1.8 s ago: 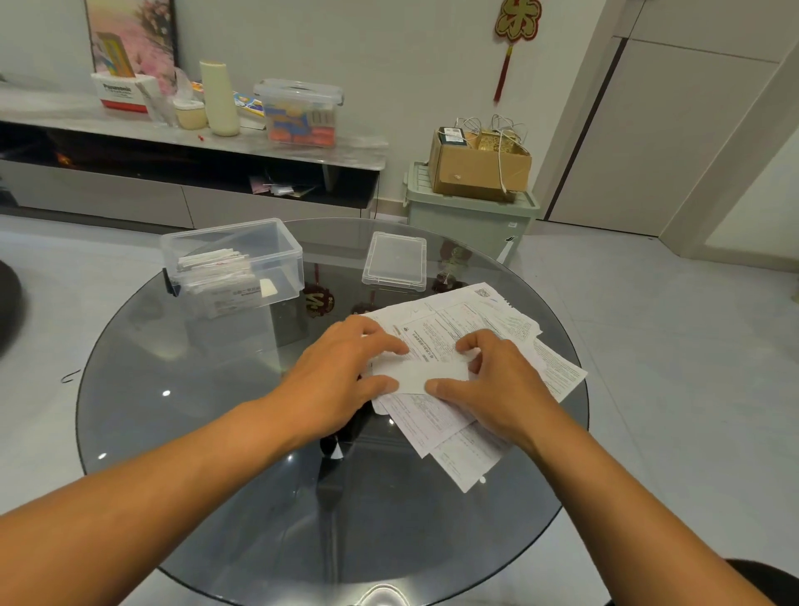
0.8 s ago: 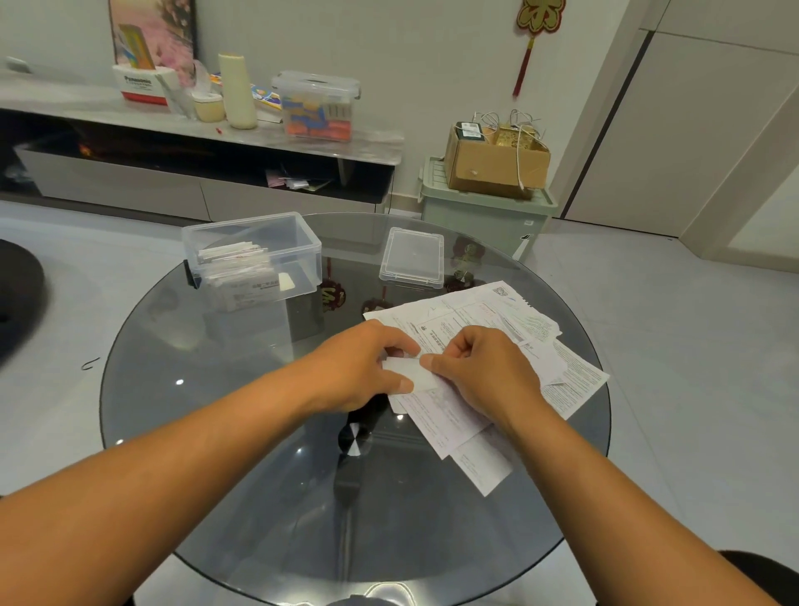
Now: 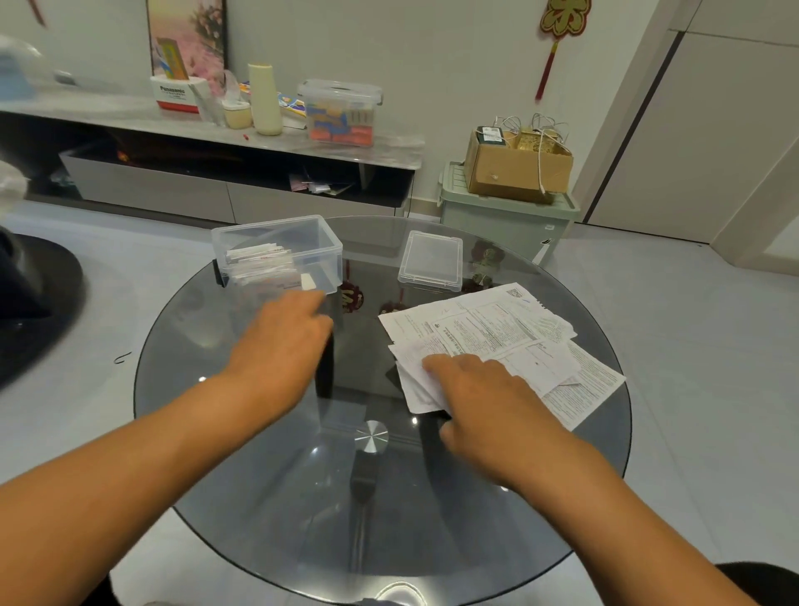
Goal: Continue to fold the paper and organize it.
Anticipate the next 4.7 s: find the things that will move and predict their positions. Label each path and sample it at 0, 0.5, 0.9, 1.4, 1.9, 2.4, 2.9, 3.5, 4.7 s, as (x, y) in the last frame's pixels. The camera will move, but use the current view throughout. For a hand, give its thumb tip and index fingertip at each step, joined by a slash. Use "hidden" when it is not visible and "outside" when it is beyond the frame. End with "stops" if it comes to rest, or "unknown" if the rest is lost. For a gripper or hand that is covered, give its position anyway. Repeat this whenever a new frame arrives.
small white folded paper slip: (347, 348) (284, 330) stops
white printed paper sheet: (481, 337) (436, 352) (430, 358) (432, 337) (423, 355) (425, 369) (432, 369) (437, 368) (426, 344)
pinkish printed paper sheet: (431, 372) (404, 383) (425, 423) stops
left hand: (297, 341)/(313, 332) (392, 397)/(393, 299) (417, 342)/(430, 335) (399, 345)/(411, 323) (395, 394)/(401, 364) (408, 392)/(394, 338) (411, 387)/(414, 380) (413, 378)/(416, 363) (412, 352)/(402, 315)
right hand: (448, 419)/(428, 371) (444, 399)/(425, 391) (428, 399)/(433, 347) (409, 377)/(426, 344) (437, 395)/(432, 395) (429, 393)/(457, 331) (434, 394)/(430, 377) (423, 376)/(455, 378) (411, 351)/(420, 341)

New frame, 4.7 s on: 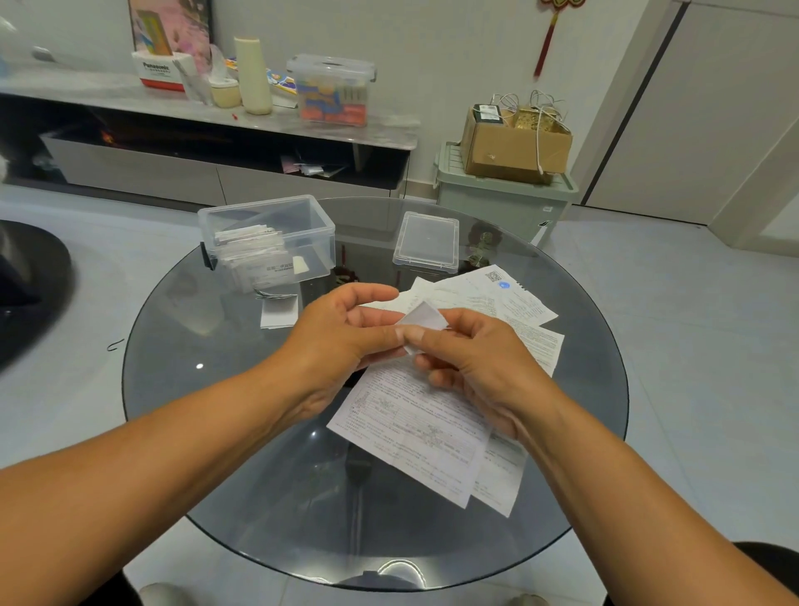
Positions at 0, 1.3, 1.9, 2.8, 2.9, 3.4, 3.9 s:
white printed paper sheet: (421, 325) (300, 327) stops
pinkish printed paper sheet: (419, 406) (419, 406) (435, 398) (435, 397) (437, 389) (463, 353) (465, 360)
left hand: (407, 334)/(396, 296) (361, 357)/(387, 307) (390, 371)/(415, 350) (414, 401)/(419, 364) (416, 404)/(414, 370) (427, 380)/(411, 293) (428, 384)/(450, 365)
right hand: (406, 333)/(416, 323) (502, 403)/(447, 359) (505, 418)/(487, 339) (471, 444)/(458, 417) (479, 410)/(472, 408) (462, 372)/(493, 333) (499, 370)/(538, 320)

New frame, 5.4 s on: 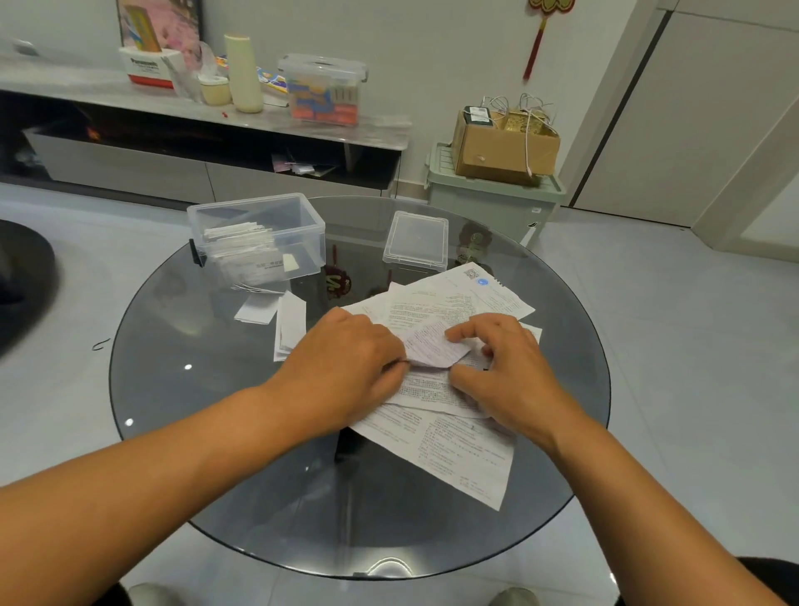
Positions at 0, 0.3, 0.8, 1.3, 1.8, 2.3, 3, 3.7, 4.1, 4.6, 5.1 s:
pinkish printed paper sheet: (432, 346) (428, 360) (426, 348) (422, 351) (399, 355) (310, 338) (250, 327) stops
off-white printed leaflet: (437, 375) (437, 375) (437, 375) (437, 375) (437, 375) (437, 375) (424, 339) (413, 347) (409, 356) (407, 360) (415, 371)
left hand: (409, 358)/(389, 374) (399, 369)/(391, 369) (395, 336)/(380, 341) (408, 329)/(417, 342) (396, 341)/(397, 328) (309, 321)/(311, 314) (367, 372)/(381, 327) (386, 370)/(386, 319) (395, 391)/(390, 360) (387, 360)/(386, 368) (389, 383)/(395, 369)
right hand: (452, 372)/(443, 334) (435, 379)/(440, 358) (450, 307)/(450, 339) (427, 339)/(440, 320) (436, 353)/(412, 342) (395, 336)/(392, 325) (426, 371)/(433, 384) (430, 364)/(440, 331) (440, 359)/(450, 321) (441, 357)/(434, 356) (424, 360)/(451, 327)

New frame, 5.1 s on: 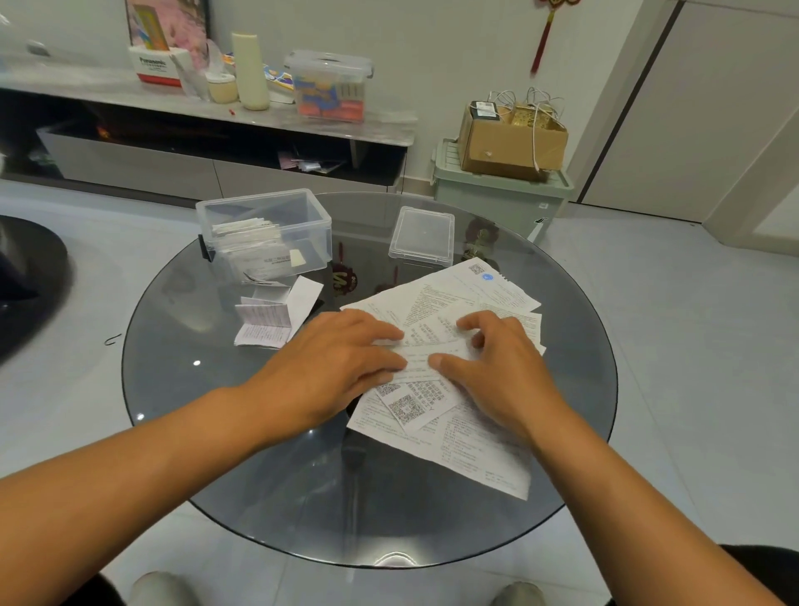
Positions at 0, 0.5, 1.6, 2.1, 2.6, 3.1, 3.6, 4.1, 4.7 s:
off-white printed leaflet: (421, 362) (429, 363) (383, 338) (378, 339) (378, 345) (386, 331) (376, 335) (261, 335) hidden
white paper slip with QR codes: (422, 391) (422, 391) (422, 391) (422, 391) (422, 391) (422, 391) (422, 391) (422, 391) (398, 372)
left hand: (395, 376)/(401, 363) (383, 378)/(407, 371) (396, 365)/(381, 323) (388, 370)/(381, 295) (377, 335)/(375, 293) (377, 303)/(387, 321) (378, 346)/(371, 333) (266, 336)/(256, 334) (351, 389)/(398, 327)
right hand: (429, 354)/(457, 322) (436, 345)/(453, 311) (381, 364)/(405, 317) (413, 362)/(408, 330) (388, 370)/(385, 313) (387, 337)/(399, 342) (390, 340)/(383, 344) (388, 437)/(383, 350) (410, 400)/(399, 393)

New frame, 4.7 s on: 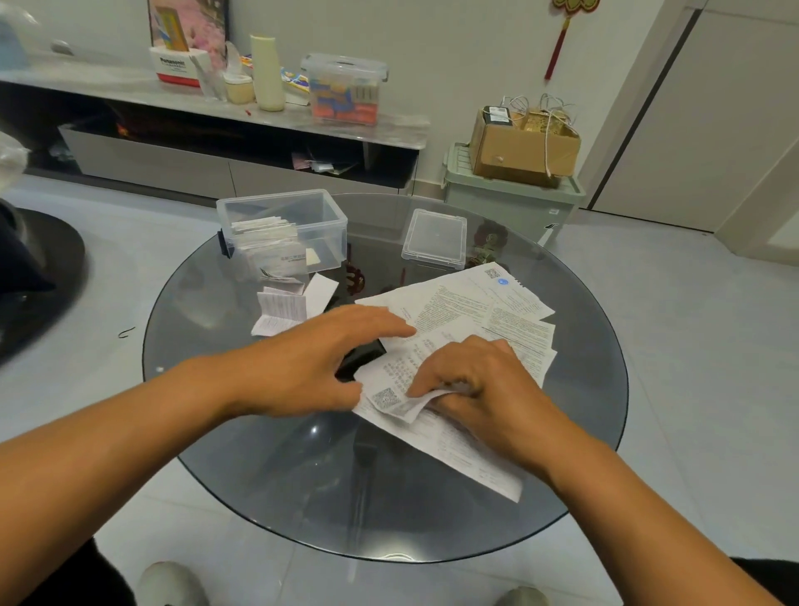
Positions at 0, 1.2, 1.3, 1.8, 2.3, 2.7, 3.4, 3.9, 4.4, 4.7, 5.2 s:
off-white printed leaflet: hidden (282, 345) (282, 345) (282, 345) (282, 345) (282, 345) (282, 345) (282, 345) (293, 296) (330, 305) (347, 306)
white paper slip with QR codes: (418, 369) (448, 357) (443, 358) (444, 354) (435, 337) (431, 331) (428, 332) (414, 308) (364, 315) (346, 300) (346, 300)
left hand: (364, 386)/(412, 327) (419, 374)/(424, 327) (428, 393)/(429, 354) (421, 352)/(431, 321) (426, 364)/(425, 297) (422, 320)/(430, 335) (416, 341)/(414, 342) (333, 327)/(322, 290) (299, 306)/(295, 307) (346, 323)/(345, 318) (284, 301)/(272, 267)
right hand: (422, 399)/(411, 392) (464, 364)/(490, 304) (462, 381)/(473, 313) (464, 337)/(473, 357) (452, 337)/(467, 291) (440, 322)/(440, 304) (439, 318)/(442, 322) (422, 298)/(420, 314) (376, 300)/(379, 317) (346, 292)/(354, 283) (371, 305)/(376, 315)

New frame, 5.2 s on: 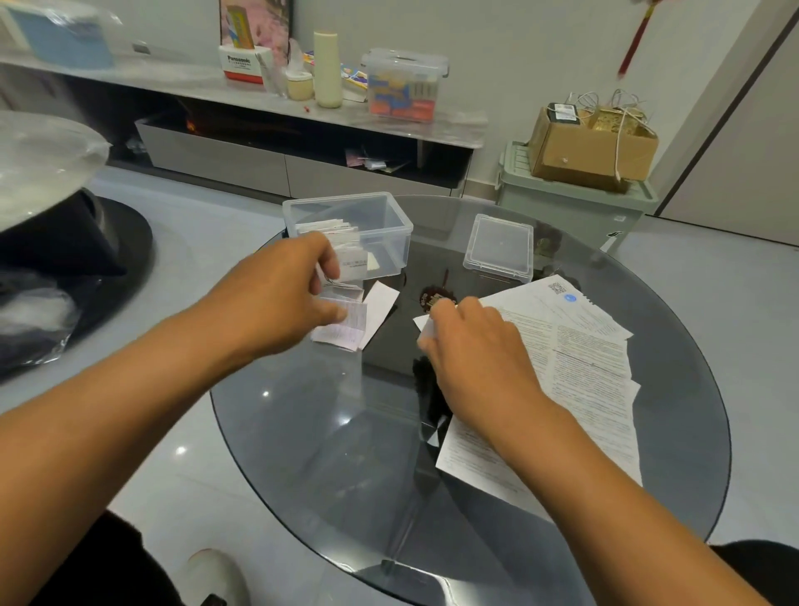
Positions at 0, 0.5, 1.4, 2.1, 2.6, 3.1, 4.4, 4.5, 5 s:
small white folded paper slip: hidden hidden (353, 298) (367, 308) (365, 287) (410, 300) hidden hidden hidden
white printed paper sheet: (377, 311) (377, 311) (377, 311) (377, 311) (377, 311) hidden (424, 309) (420, 312) (433, 330)
pinkish printed paper sheet: (341, 319) (378, 311) (423, 329) (432, 333) (434, 293) (417, 292) (485, 302) (472, 302) (443, 312)
off-white printed leaflet: (419, 326) (435, 328) (424, 325) (436, 330) (440, 297) (424, 298) (490, 300) (477, 300) (446, 311)
white paper slip with QR codes: (426, 325) (441, 317) (429, 316) (436, 323) (443, 298) (429, 301) (492, 296) (480, 296) (449, 308)
left hand: (348, 312)/(338, 276) (358, 305)/(356, 299) (416, 314)/(416, 345) (365, 306)/(347, 311) (367, 276)/(365, 288) (417, 315)/(423, 299) (400, 321)/(394, 313) (402, 321)/(393, 319) (425, 321)/(431, 321)
right hand: (436, 321)/(441, 333) (426, 302)/(427, 284) (429, 309)/(429, 252) (456, 337)/(429, 305) (448, 305)/(446, 319) (430, 306)/(440, 329) (482, 293)/(462, 297) (470, 289)/(452, 296) (445, 304)/(426, 305)

